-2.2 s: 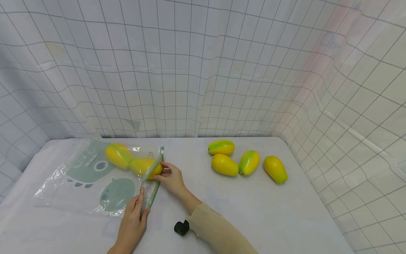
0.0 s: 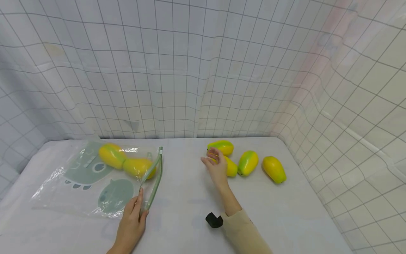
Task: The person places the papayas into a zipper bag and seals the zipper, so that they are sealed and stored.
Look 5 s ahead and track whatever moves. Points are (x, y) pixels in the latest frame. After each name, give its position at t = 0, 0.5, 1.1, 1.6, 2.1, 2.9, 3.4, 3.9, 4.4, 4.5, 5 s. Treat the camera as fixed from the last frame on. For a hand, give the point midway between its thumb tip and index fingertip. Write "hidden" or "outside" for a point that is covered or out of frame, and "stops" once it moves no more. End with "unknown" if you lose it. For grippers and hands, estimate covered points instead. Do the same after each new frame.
yellow-green papaya: (274, 170) (274, 170) (274, 170) (274, 168) (274, 169) (268, 160) (237, 155) (201, 164) (175, 175) (173, 176) (165, 177)
right hand: (200, 152) (243, 153) (272, 167) (273, 172) (273, 173) (268, 165) (237, 159) (203, 166) (178, 176) (175, 177) (167, 177)

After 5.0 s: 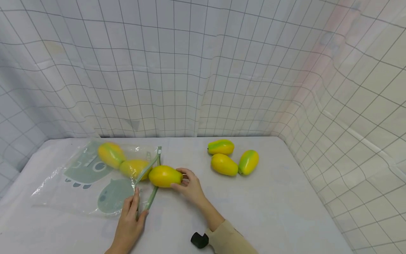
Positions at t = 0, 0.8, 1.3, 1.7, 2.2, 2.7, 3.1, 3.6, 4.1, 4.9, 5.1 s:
yellow-green papaya: (112, 155) (107, 156) (107, 156) (105, 156) (102, 156) (99, 156) stops
yellow-green papaya: (135, 169) (129, 166) (126, 166) (122, 165) (119, 164) (116, 163) stops
yellow-green papaya: (165, 176) (156, 173) (151, 170) (148, 170) (145, 169) (142, 168) stops
right hand: (168, 176) (157, 173) (152, 170) (148, 170) (148, 171) (147, 170) (144, 170) (145, 170) (158, 165) (210, 152) (219, 154)

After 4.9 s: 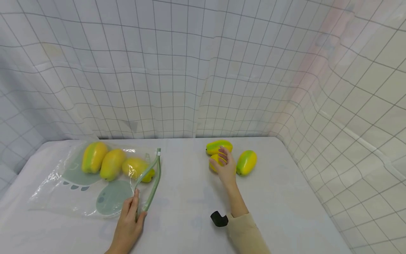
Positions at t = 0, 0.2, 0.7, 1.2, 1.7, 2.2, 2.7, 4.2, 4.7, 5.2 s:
yellow-green papaya: (219, 165) (219, 165) (219, 165) (222, 165) (221, 164) (220, 164) (219, 164) (177, 178) (163, 184) (154, 188)
right hand: (209, 153) (218, 154) (226, 161) (224, 164) (220, 167) (218, 167) (217, 167) (179, 179) (165, 184) (156, 187)

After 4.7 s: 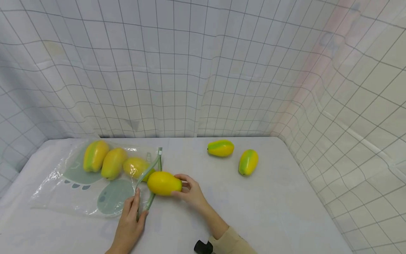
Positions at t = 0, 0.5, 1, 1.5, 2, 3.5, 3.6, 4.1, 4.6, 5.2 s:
yellow-green papaya: (164, 183) (155, 188) (148, 187) (141, 186) (137, 185) (131, 184) stops
right hand: (166, 183) (157, 187) (149, 186) (144, 184) (145, 184) (155, 175) (163, 170) (204, 155) (233, 157) (243, 163)

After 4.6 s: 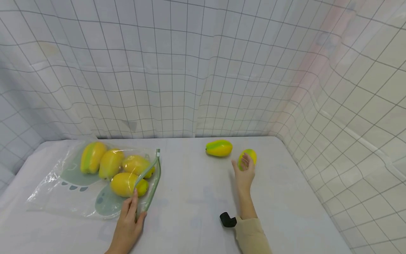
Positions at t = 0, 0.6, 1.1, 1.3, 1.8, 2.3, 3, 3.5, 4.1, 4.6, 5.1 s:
yellow-green papaya: (247, 159) (248, 161) (247, 162) (246, 161) (247, 161) (244, 158) (213, 159) (195, 169) (176, 181) (163, 191) (156, 190)
right hand: (232, 157) (241, 162) (242, 165) (243, 165) (243, 165) (241, 163) (212, 164) (194, 172) (177, 183) (164, 190) (158, 189)

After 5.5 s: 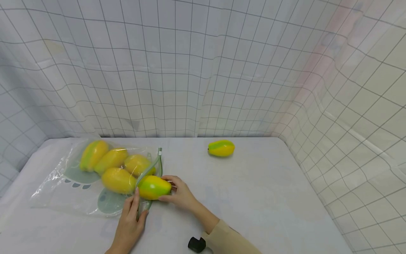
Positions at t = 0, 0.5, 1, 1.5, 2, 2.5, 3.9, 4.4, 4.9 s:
yellow-green papaya: (119, 181) (113, 179) (108, 179) (102, 179) (98, 179) (94, 179) stops
yellow-green papaya: (154, 188) (148, 185) (143, 183) (139, 181) (135, 180) (132, 180) (131, 184) stops
right hand: (153, 187) (147, 185) (144, 183) (141, 182) (138, 181) (136, 181) (185, 150) (215, 139) (222, 143)

